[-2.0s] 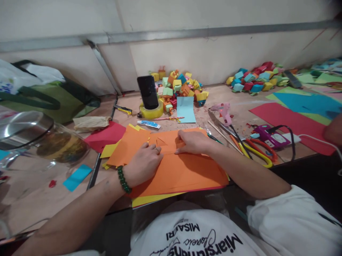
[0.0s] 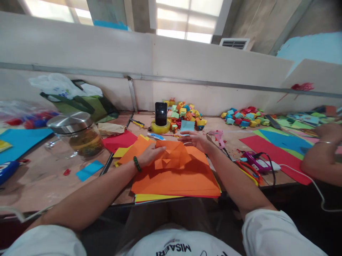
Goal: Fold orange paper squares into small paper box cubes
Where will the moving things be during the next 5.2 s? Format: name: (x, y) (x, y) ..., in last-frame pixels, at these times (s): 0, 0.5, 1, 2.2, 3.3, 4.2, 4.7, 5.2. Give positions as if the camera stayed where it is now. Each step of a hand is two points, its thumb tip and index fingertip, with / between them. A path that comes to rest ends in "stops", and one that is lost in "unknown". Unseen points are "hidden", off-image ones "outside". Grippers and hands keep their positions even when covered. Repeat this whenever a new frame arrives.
creased orange origami paper: (172, 155) (174, 151) (169, 155) (167, 167) (170, 167) (164, 168) (168, 163) (171, 163)
left hand: (170, 149)/(169, 151) (167, 151)/(165, 148) (158, 141)/(157, 143) (165, 166)/(164, 166) (162, 160)/(163, 160) (163, 160)/(165, 159) (166, 157)/(166, 162) (169, 159)/(168, 162)
right hand: (185, 141)/(181, 138) (175, 149)/(175, 141) (178, 157)/(170, 146) (173, 162)/(173, 160) (184, 156)/(180, 156) (177, 152)/(173, 148) (184, 150)/(182, 150) (178, 158)/(176, 162)

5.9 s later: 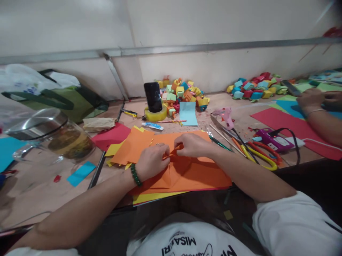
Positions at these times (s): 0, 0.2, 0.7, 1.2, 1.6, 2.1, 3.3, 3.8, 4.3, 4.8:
creased orange origami paper: (170, 167) (171, 166) (170, 163) (168, 154) (170, 152) (174, 150) (170, 146) (171, 153) (169, 146) (171, 150)
left hand: (166, 157)/(168, 157) (169, 158)/(171, 154) (168, 155)/(167, 155) (160, 145)/(163, 141) (161, 147)/(164, 145) stops
right hand: (179, 152)/(178, 153) (176, 154)/(173, 154) (172, 149)/(165, 139) (169, 143)/(171, 138) (171, 146)/(171, 142) (171, 146)/(169, 136) (175, 149)/(173, 145) (171, 146)/(168, 145) (176, 152)/(171, 138) (175, 148)/(178, 146)

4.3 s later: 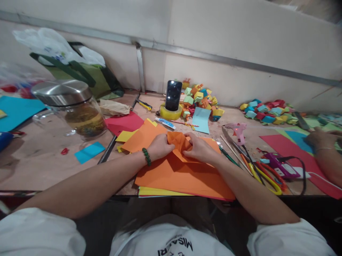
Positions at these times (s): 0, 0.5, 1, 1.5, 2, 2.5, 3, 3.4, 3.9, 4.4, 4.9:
right hand: (186, 153)/(182, 138) (186, 149)/(189, 149) (182, 143)/(181, 140) (183, 144)/(182, 142) (182, 142)/(178, 137) (184, 142)/(184, 140) (185, 143)/(181, 140) (185, 150)/(183, 137) (182, 147)/(183, 143) (182, 147)/(182, 143) (182, 144)/(181, 145)

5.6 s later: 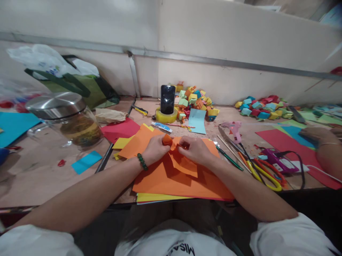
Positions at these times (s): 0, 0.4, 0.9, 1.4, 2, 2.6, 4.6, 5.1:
creased orange origami paper: (178, 155) (174, 147) (178, 148) (181, 156) (178, 165) (179, 158) (176, 167) (178, 166)
left hand: (167, 147)/(172, 145) (168, 143)/(175, 139) (171, 147)/(180, 140) (174, 146)/(180, 138) (172, 149)/(175, 131) (174, 150)/(174, 154) (174, 151)/(176, 152) (175, 136)/(181, 132)
right hand: (180, 148)/(181, 149) (180, 144)/(181, 148) (184, 142)/(183, 146) (181, 143)/(182, 145) (180, 144)/(180, 147) (180, 148)/(180, 150) (179, 148)/(179, 151) (181, 143)/(175, 144)

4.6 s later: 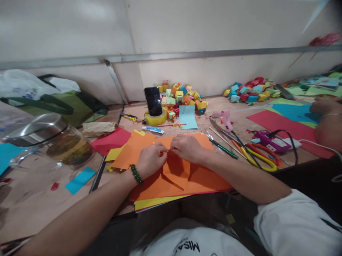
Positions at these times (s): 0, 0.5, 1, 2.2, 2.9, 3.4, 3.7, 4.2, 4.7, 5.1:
creased orange origami paper: (172, 168) (171, 167) (171, 167) (169, 165) (170, 141) (172, 139) (173, 135) (169, 137) (169, 148) (171, 153)
left hand: (167, 153)/(169, 153) (162, 139)/(171, 133) (164, 139)/(174, 135) (166, 142)/(176, 136) (178, 153)/(169, 135) (170, 144)/(169, 147) (173, 148)/(171, 142) (159, 145)/(163, 144) (162, 153)/(160, 159) (163, 154)/(163, 159)
right hand: (172, 148)/(172, 151) (171, 143)/(166, 145) (172, 145)/(168, 148) (177, 150)/(168, 148) (175, 138)/(175, 136) (173, 140)/(170, 141) (169, 138)/(171, 141) (167, 141)/(167, 130) (178, 145)/(176, 144) (178, 150)/(173, 151)

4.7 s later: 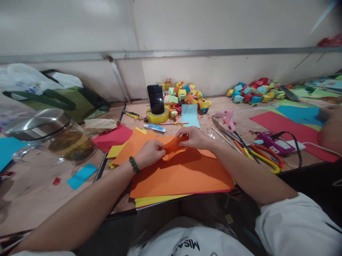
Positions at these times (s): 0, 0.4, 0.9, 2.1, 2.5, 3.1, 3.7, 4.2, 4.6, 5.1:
left hand: (163, 152)/(162, 157) (165, 152)/(165, 157) (162, 148)/(162, 148) (158, 151)/(164, 151) (156, 148)/(160, 150) (156, 149)/(160, 148) (161, 150)/(164, 149) (163, 151)/(166, 152) (164, 148)/(163, 147) (164, 148)/(164, 153)
right hand: (180, 144)/(178, 142) (180, 148)/(174, 150) (180, 147)/(176, 145) (174, 139)/(171, 139) (176, 152)/(169, 136) (179, 141)/(172, 140) (173, 142)/(172, 146) (171, 145)/(169, 148) (174, 139)/(175, 141) (173, 143)/(174, 142)

